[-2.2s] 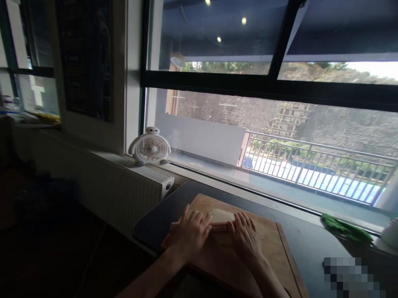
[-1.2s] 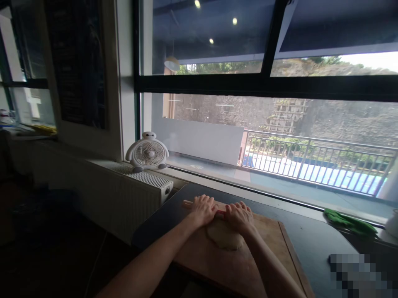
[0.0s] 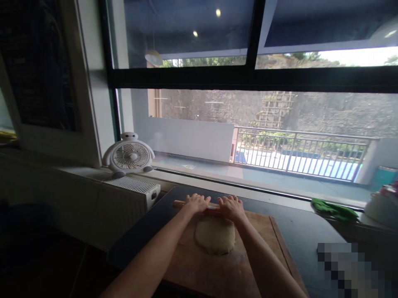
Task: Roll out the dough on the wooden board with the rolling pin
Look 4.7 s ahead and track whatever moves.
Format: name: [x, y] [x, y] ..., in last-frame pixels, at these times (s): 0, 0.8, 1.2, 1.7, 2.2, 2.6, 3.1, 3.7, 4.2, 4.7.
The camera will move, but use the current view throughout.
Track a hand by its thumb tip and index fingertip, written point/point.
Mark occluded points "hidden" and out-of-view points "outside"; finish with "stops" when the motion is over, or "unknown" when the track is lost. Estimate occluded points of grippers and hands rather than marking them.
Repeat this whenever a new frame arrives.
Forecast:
wooden rolling pin with red label: [208, 209] [206, 212] [205, 224] [208, 211] [205, 225] [206, 217] [207, 220] [202, 212] [202, 220] [203, 210]
left hand: [208, 202]/[206, 197] [208, 201]/[206, 204] [207, 222]/[208, 214] [213, 202]/[212, 203] [211, 221]/[213, 216] [213, 207]/[214, 208] [212, 211]/[212, 210] [202, 211]/[200, 204] [201, 221]/[202, 215] [209, 204]/[207, 207]
right hand: [218, 204]/[223, 201] [220, 205]/[225, 205] [223, 226]/[228, 215] [221, 203]/[226, 202] [226, 231]/[230, 218] [224, 210]/[227, 206] [225, 220]/[226, 214] [215, 204]/[221, 200] [217, 221]/[219, 212] [214, 204]/[219, 202]

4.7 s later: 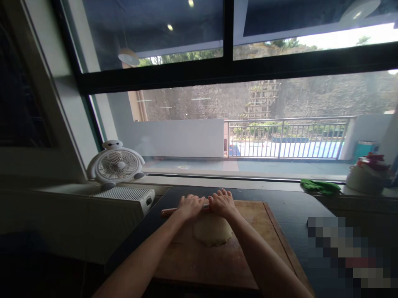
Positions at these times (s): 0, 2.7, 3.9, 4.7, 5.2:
wooden rolling pin with red label: [198, 208] [232, 217] [224, 215] [220, 208] [208, 212]
right hand: [209, 200]/[213, 198] [241, 251]/[234, 229] [238, 238]/[227, 218] [231, 208]/[233, 211] [223, 220]/[225, 208]

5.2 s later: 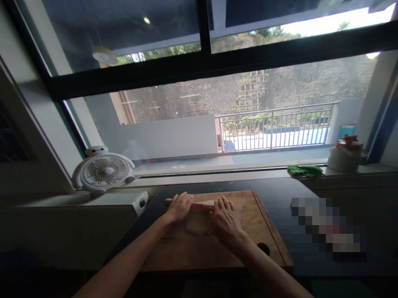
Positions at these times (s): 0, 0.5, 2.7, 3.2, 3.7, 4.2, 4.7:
wooden rolling pin with red label: [199, 206] [199, 202] [191, 221] [194, 225] [189, 212] [198, 215] [198, 212]
left hand: [191, 200]/[195, 198] [200, 197]/[199, 197] [177, 230]/[179, 229] [179, 235]/[183, 227] [176, 212]/[178, 216] [193, 204]/[193, 204] [199, 201]/[199, 203]
right hand: [212, 212]/[215, 201] [215, 196]/[218, 194] [203, 202]/[206, 200] [214, 216]/[215, 206] unknown

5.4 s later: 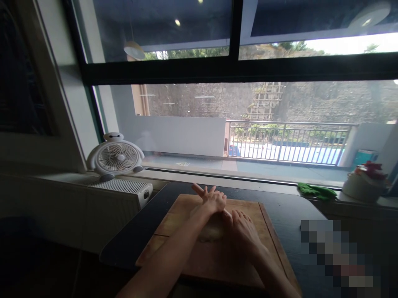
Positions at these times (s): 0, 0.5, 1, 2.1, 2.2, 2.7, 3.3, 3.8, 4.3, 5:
wooden rolling pin with red label: [218, 207] [212, 217] [216, 210] [194, 218] [197, 213] [193, 221] [201, 201] [194, 213] [198, 206] [220, 206]
left hand: [225, 195]/[225, 199] [211, 210]/[217, 209] [215, 207]/[218, 203] [199, 213]/[201, 213] [203, 204]/[201, 206] [197, 223]/[197, 218] [204, 194]/[201, 199] [195, 207]/[195, 208] [201, 202]/[201, 199] [223, 190]/[219, 195]
right hand: [231, 217]/[230, 216] [224, 236]/[224, 226] [225, 237]/[222, 217] [215, 215]/[217, 215] [212, 207]/[216, 207] [212, 223]/[215, 210] [214, 199]/[218, 195] [210, 208]/[215, 203] [212, 206]/[212, 206] [242, 207]/[240, 211]

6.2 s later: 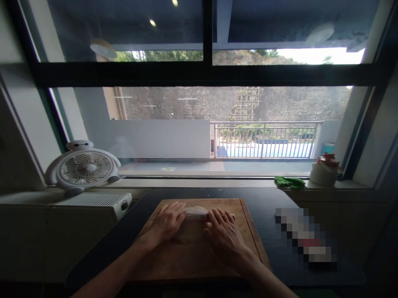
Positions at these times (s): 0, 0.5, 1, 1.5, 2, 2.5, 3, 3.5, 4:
wooden rolling pin with red label: [195, 216] [194, 206] [193, 221] [194, 211] [193, 214] [192, 226] [194, 211] [191, 232] [194, 212]
left hand: [184, 214]/[186, 207] [192, 196]/[192, 198] [182, 223]/[186, 216] [187, 202]/[185, 207] [182, 210]/[184, 208] [179, 228]/[180, 219] [188, 201]/[186, 204] [176, 240]/[180, 225] [187, 196]/[186, 196]
right hand: [207, 228]/[208, 214] [204, 202]/[210, 201] [208, 230]/[207, 218] [204, 205]/[206, 206] [204, 209]/[206, 211] [207, 229]/[207, 224] [206, 205]/[211, 204] [209, 236]/[209, 220] [205, 207]/[207, 209]

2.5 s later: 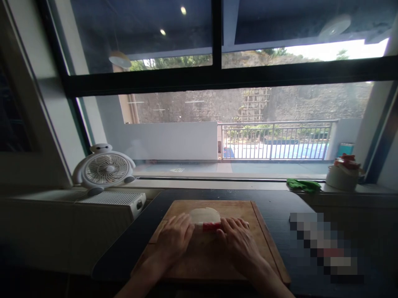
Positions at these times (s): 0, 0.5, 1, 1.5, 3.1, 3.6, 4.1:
wooden rolling pin with red label: [205, 227] [206, 212] [204, 233] [206, 213] [220, 227] [208, 235] [214, 229]
left hand: [193, 228]/[193, 219] [200, 202]/[198, 205] [190, 240]/[194, 226] [198, 197]/[198, 197] unknown
right hand: [221, 231]/[220, 225] [218, 206]/[223, 206] [222, 237]/[222, 222] [217, 209]/[218, 211] [234, 259]/[229, 241] [232, 259]/[223, 251] [237, 256]/[229, 247]

